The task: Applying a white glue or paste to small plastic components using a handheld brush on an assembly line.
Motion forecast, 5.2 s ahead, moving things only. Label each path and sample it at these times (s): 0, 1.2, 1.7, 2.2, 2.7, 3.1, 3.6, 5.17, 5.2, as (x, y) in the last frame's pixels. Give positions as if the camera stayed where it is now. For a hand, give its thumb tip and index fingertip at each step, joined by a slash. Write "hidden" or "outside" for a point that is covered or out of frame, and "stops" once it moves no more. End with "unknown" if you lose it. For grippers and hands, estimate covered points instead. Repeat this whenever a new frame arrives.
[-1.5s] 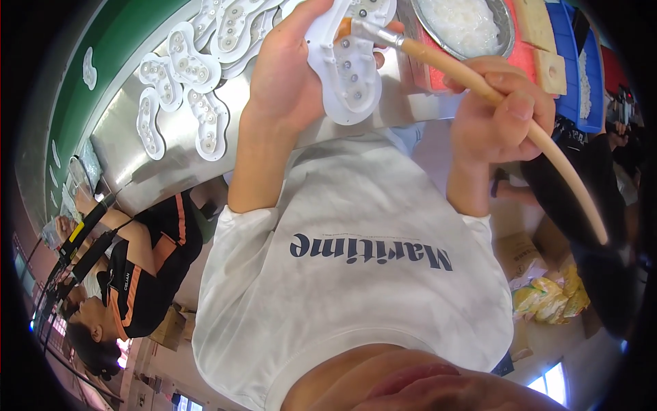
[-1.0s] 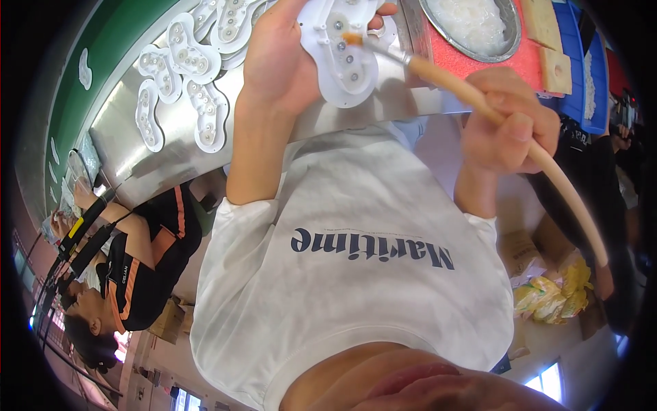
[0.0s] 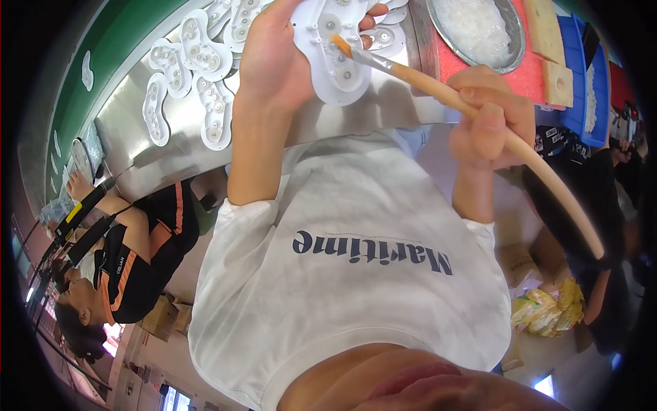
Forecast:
wooden-handled glue brush: (491, 125) (484, 124) (523, 90) (500, 91) (484, 93) (492, 107) (491, 125) (510, 93) (508, 93)
white curved plastic shell with gears: (334, 39) (339, 53) (350, 50) (353, 52) (349, 48) (348, 50) (347, 50) (370, 49) (368, 50)
left hand: outside outside (326, 11)/(377, 11) (321, 28)/(350, 10) (314, 23)/(347, 5) (308, 15)/(361, 7) (311, 7)/(372, 3) (344, 9)/(387, 15) (343, 11)/(385, 15)
right hand: (488, 102)/(478, 94) (493, 110)/(476, 99) (546, 90)/(522, 79) (534, 84)/(508, 82) (515, 95)/(491, 79) (511, 101)/(497, 89) (500, 121)/(489, 97) (533, 92)/(510, 78) (531, 91)/(508, 77)

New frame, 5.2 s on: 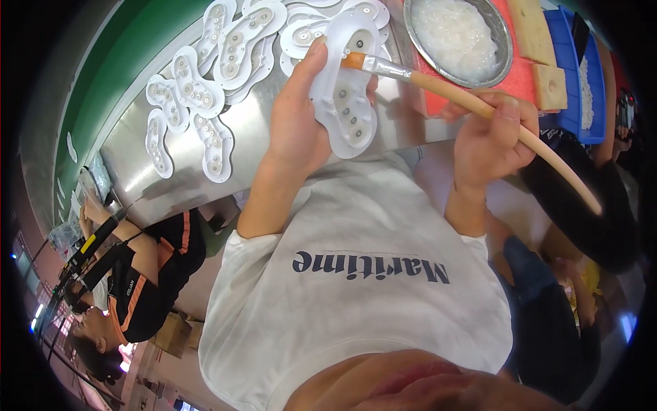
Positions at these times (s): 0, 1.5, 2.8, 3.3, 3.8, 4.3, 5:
wooden-handled glue brush: (488, 112) (417, 181) (410, 189) (402, 199) (392, 188) (417, 154) (395, 182)
white curved plastic shell with gears: (346, 84) (298, 91) (281, 110) (270, 108) (263, 113) (263, 113) (245, 119)
left hand: (317, 49)/(360, 44) (262, 66)/(302, 40) (251, 70)/(311, 45) (240, 73)/(303, 45) (233, 78)/(291, 43) (240, 75)/(295, 50) (231, 70)/(288, 42)
right hand: (511, 108)/(488, 95) (392, 159)/(408, 138) (389, 202)/(395, 144) (375, 181)/(388, 149) (369, 172)/(383, 146) (390, 140)/(399, 117) (381, 171)/(381, 133)

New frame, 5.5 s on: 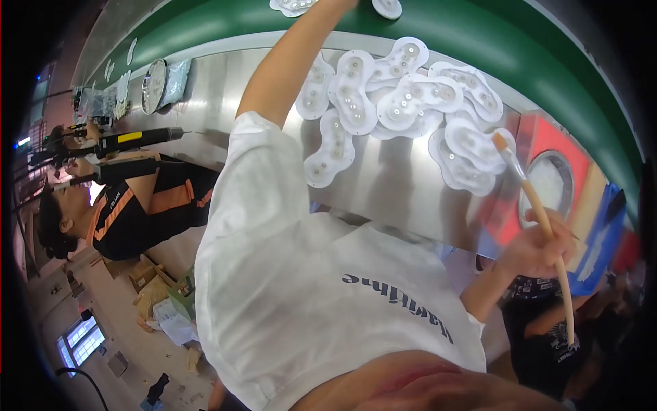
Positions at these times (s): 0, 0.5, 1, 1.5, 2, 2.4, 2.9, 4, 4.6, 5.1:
wooden-handled glue brush: (546, 228) (564, 269) (568, 268) (566, 233) (574, 242) (563, 253) (540, 255) (526, 269) (521, 270) (515, 272)
white curved plastic shell with gears: (294, 5) outside (347, 4) (464, 197) (474, 180) (495, 185) (478, 188) (471, 195) (469, 184) (463, 176)
left hand: outside (298, 5)/outside outside (475, 157)/(497, 187) (476, 134)/(504, 162) (504, 137)/(535, 172) (496, 142)/(522, 162) (476, 141)/(505, 163) (471, 123)/(516, 152) (467, 114)/(510, 142)
right hand: (565, 245)/(552, 223) (573, 279)/(570, 256) (575, 255)/(569, 246) (560, 198)/(555, 196) (584, 239)/(574, 229) (578, 272)/(569, 254) (553, 262)/(547, 244) (526, 287)/(535, 262) (528, 282)/(530, 255) (522, 272)/(522, 260)

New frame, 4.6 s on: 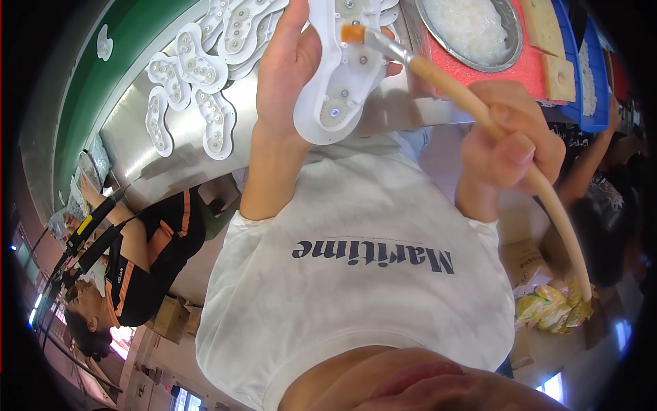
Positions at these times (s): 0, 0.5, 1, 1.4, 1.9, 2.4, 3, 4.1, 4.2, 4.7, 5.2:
wooden-handled glue brush: (497, 134) (490, 141) (476, 139) (488, 119) (472, 126) (467, 126) (470, 135) (541, 43) (547, 50) (567, 108) (485, 153)
white curved plastic shell with gears: (344, 62) (329, 58) (322, 52) (319, 53) (320, 54) (331, 63) (334, 61) (340, 52) (342, 50) (367, 48) (349, 66)
left hand: outside outside outside outside outside outside outside (303, 5)/(362, 3) (306, 4)/(364, 3) outside (316, 8)/(377, 12)
right hand: (519, 148)/(501, 103) (501, 136)/(491, 115) (490, 126)/(467, 108) (510, 103)/(485, 95) (489, 109)/(470, 95) (481, 115)/(461, 99) (468, 120)/(456, 103) (518, 12)/(507, 16) (529, 21)/(516, 24) (603, 131)/(579, 108) (478, 148)/(486, 106)

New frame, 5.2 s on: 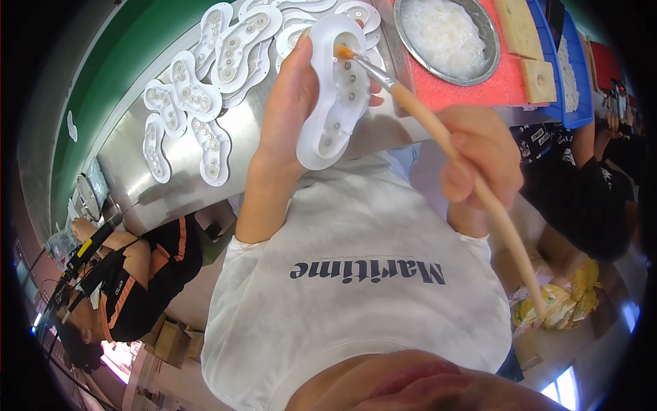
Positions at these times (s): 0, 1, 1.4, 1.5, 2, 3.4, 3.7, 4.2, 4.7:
wooden-handled glue brush: (464, 164) (449, 156) (450, 173) (452, 161) (458, 163) (448, 121) (447, 108) (442, 143) (448, 125)
white curved plastic shell with gears: (336, 92) (326, 98) (318, 87) (322, 91) (306, 88) (311, 93) (322, 97) (324, 101) (334, 97)
left hand: (304, 39)/(360, 38) (267, 55)/(340, 31) (261, 38)/(330, 13) (266, 37)/(330, 12) (245, 34)/(311, 3) (275, 16)/(344, 10) (301, 19)/(368, 19) (308, 22)/(371, 19) (313, 26)/(372, 22)
right hand: (456, 161)/(463, 121) (432, 148)/(444, 127) (449, 170)/(445, 134) (450, 162)/(446, 123) (444, 145)/(445, 133) (475, 108)/(445, 100) (475, 94)/(440, 90) (470, 132)/(438, 115) (461, 110)/(440, 103)

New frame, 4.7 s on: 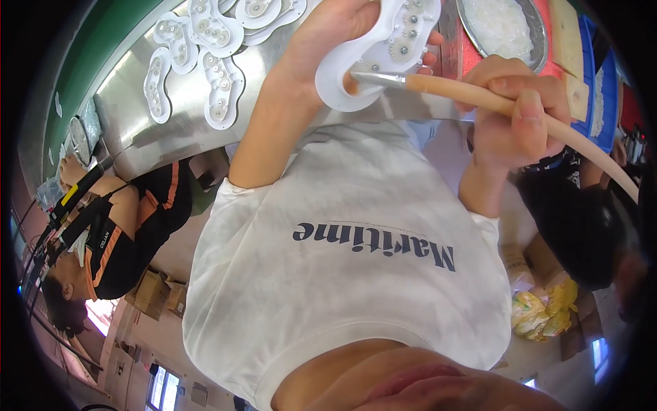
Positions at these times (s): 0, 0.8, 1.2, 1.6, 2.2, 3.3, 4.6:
wooden-handled glue brush: (511, 109) (522, 125) (541, 109) (525, 125) (506, 157) (508, 154) (503, 121)
white curved plastic shell with gears: (382, 47) (352, 21) (369, 35) (361, 34) (361, 39) (346, 38) (350, 40)
right hand: (530, 99)/(506, 84) (525, 118)/(504, 94) (557, 102)/(537, 82) (535, 111)/(534, 89) (500, 140)/(500, 105) (502, 130)/(506, 109) (517, 104)/(499, 96)

